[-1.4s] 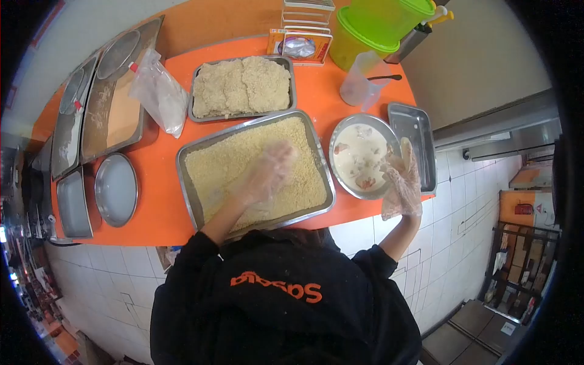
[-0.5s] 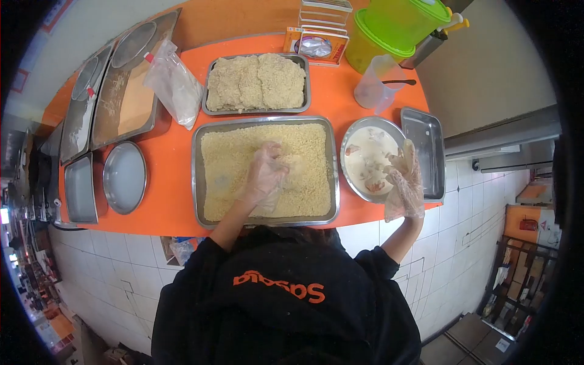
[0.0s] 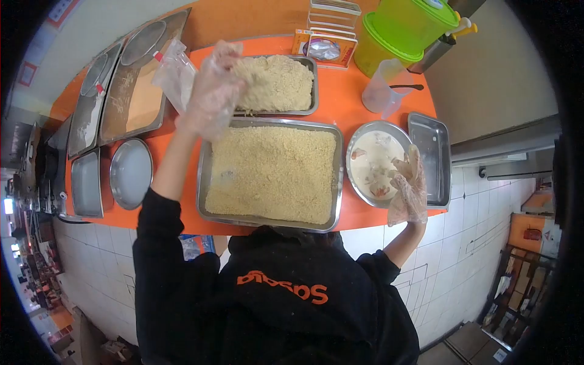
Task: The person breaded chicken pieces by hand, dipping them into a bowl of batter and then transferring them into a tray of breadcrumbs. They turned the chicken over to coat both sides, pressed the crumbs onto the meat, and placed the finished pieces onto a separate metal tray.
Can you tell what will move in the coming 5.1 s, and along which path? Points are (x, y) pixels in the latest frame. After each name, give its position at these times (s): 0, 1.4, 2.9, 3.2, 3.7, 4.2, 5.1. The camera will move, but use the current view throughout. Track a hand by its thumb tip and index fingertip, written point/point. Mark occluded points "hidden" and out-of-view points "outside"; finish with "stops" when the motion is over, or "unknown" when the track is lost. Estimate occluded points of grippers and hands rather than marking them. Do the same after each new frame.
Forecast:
left hand: (246, 84)/(236, 52) (246, 58)/(249, 47) (234, 165)/(240, 156) (242, 163)/(247, 154) (237, 164)/(244, 155) (236, 166)/(243, 156) (245, 177)/(248, 161)
right hand: (395, 178)/(413, 151) (413, 172)/(419, 160) (393, 175)/(393, 162) (379, 173)/(377, 165) (399, 168)/(405, 165) (400, 151)/(403, 147) (396, 163)/(396, 162)

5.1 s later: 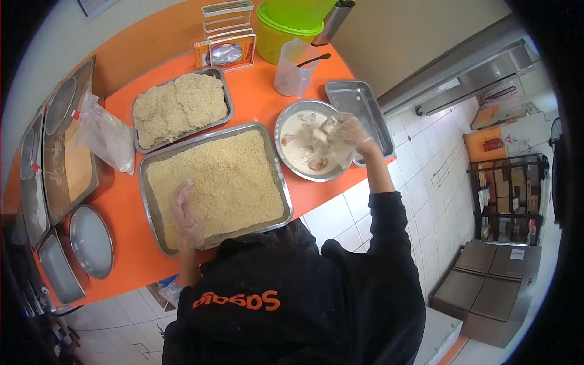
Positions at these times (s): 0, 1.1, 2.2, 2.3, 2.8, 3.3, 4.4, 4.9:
chicken fillet piece: (319, 136) (311, 136) (310, 139) (315, 136) (332, 131) (326, 137) (273, 165) (204, 191)
left hand: (189, 201)/(187, 185) (189, 201)/(188, 184) (190, 189)/(190, 178) (187, 193)/(188, 181) (190, 188)/(192, 178) (187, 196)/(190, 183) (168, 212)/(165, 199) (190, 235)/(194, 223)
right hand: (327, 132)/(326, 131) (307, 139)/(305, 127) (312, 139)/(316, 127) (316, 132)/(321, 125) (344, 117)/(338, 112) (323, 123)/(330, 116) (261, 171)/(260, 167) (246, 166)/(244, 131)

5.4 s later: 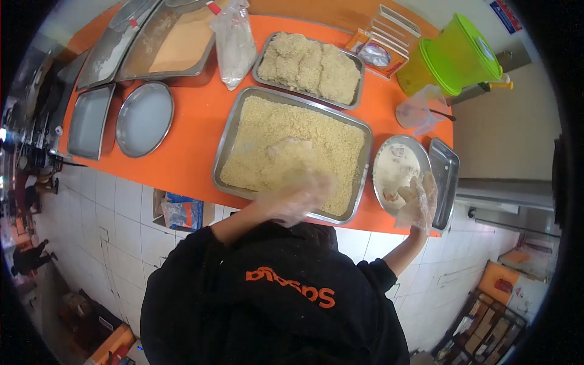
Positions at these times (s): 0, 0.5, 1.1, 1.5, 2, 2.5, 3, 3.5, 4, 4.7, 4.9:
chicken fillet piece: (290, 149) (290, 149) (290, 149) (285, 151) (291, 146) (291, 146) (288, 149) (291, 148) (272, 155) (278, 154) (292, 151)
left hand: (314, 204)/(320, 197) (337, 164)/(336, 155) (313, 137)/(302, 139) (301, 145)/(307, 129) (278, 137)/(273, 129) (274, 127)/(274, 114) (305, 152)/(309, 130) (318, 152)/(311, 147) (278, 147)/(264, 138) (290, 144)/(277, 138) (299, 158)/(290, 145)
right hand: (419, 186)/(428, 175) (389, 167)/(404, 151) (421, 175)/(433, 160) (420, 168)/(427, 158) (422, 173)/(428, 162) (423, 174)/(432, 164) (422, 174)/(431, 163) (425, 175)/(432, 163) (408, 167)/(419, 157) unknown

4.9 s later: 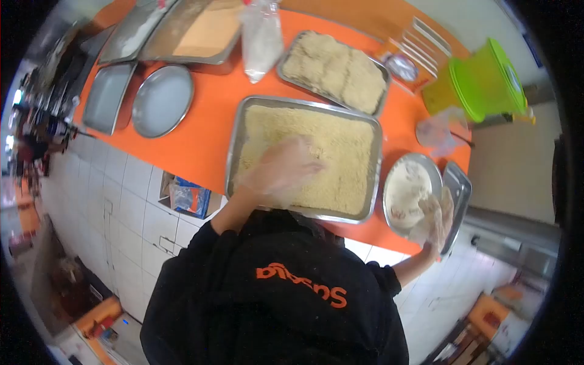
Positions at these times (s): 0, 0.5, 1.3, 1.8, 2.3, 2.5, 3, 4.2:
chicken fillet piece: (306, 160) (317, 167) (333, 168) (333, 166) (318, 164) (321, 165) (344, 139) (339, 66)
left hand: (312, 168)/(305, 153) (299, 165)/(306, 145) (356, 179)/(352, 171) (349, 174)/(362, 155) (303, 160)/(291, 145) (310, 170)/(301, 155) (343, 140)/(356, 131) (356, 58)/(348, 56)
right hand: (436, 203)/(446, 191) (436, 202)/(444, 191) (431, 206)/(441, 196) (432, 208)/(441, 199) (433, 209)/(441, 199) (429, 209)/(439, 198) (428, 219)/(440, 205) (436, 211)/(446, 203)

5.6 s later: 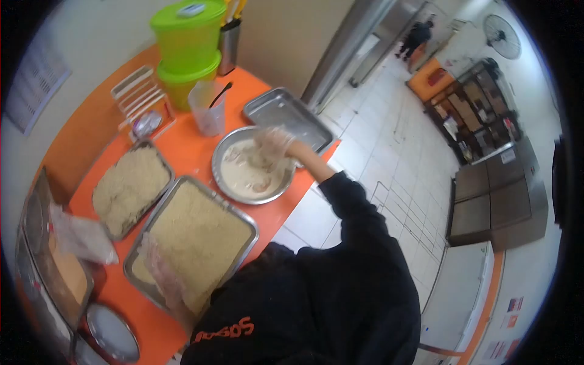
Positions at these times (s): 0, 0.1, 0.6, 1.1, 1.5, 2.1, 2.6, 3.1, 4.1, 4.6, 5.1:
chicken fillet piece: (263, 158) (263, 154) (258, 154) (259, 159) (260, 158) (254, 152) (256, 159) (258, 151) (241, 183) (236, 171) (213, 190)
left hand: (159, 256)/(155, 242) (158, 262)/(154, 248) (160, 264)/(155, 250) (160, 264)/(155, 249) (159, 264)/(152, 251) (161, 264)/(155, 251) (164, 264)/(160, 251) (167, 263)/(160, 250) (170, 266)/(162, 253) (169, 268)/(161, 256) (161, 286)/(152, 277)
right hand: (265, 149)/(262, 147) (262, 142)/(262, 139) (251, 143)/(251, 139) (257, 161)/(263, 153) (261, 155)/(263, 151) (255, 148)/(254, 138) (260, 153)/(258, 145) (263, 146)/(260, 146) (239, 188)/(234, 183) (235, 174)/(235, 166) (208, 191)/(209, 179)

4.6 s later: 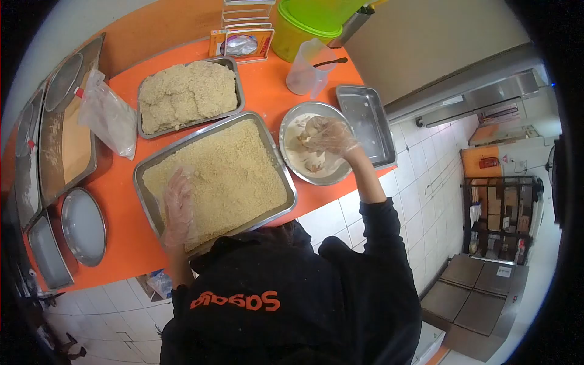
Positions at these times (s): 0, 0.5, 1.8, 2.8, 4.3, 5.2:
chicken fillet piece: (310, 139) (294, 144) (210, 191) (207, 186) (212, 179) (210, 178)
left hand: (189, 194)/(187, 177) (169, 208)/(165, 194) (247, 200)/(243, 178) (225, 176)/(224, 157) (211, 174)/(207, 154) (195, 201)/(188, 182)
right hand: (308, 141)/(310, 133) (289, 142)/(296, 132) (330, 138)/(340, 123) (334, 142)/(341, 125) (334, 144)/(340, 128) (331, 141)/(336, 123)

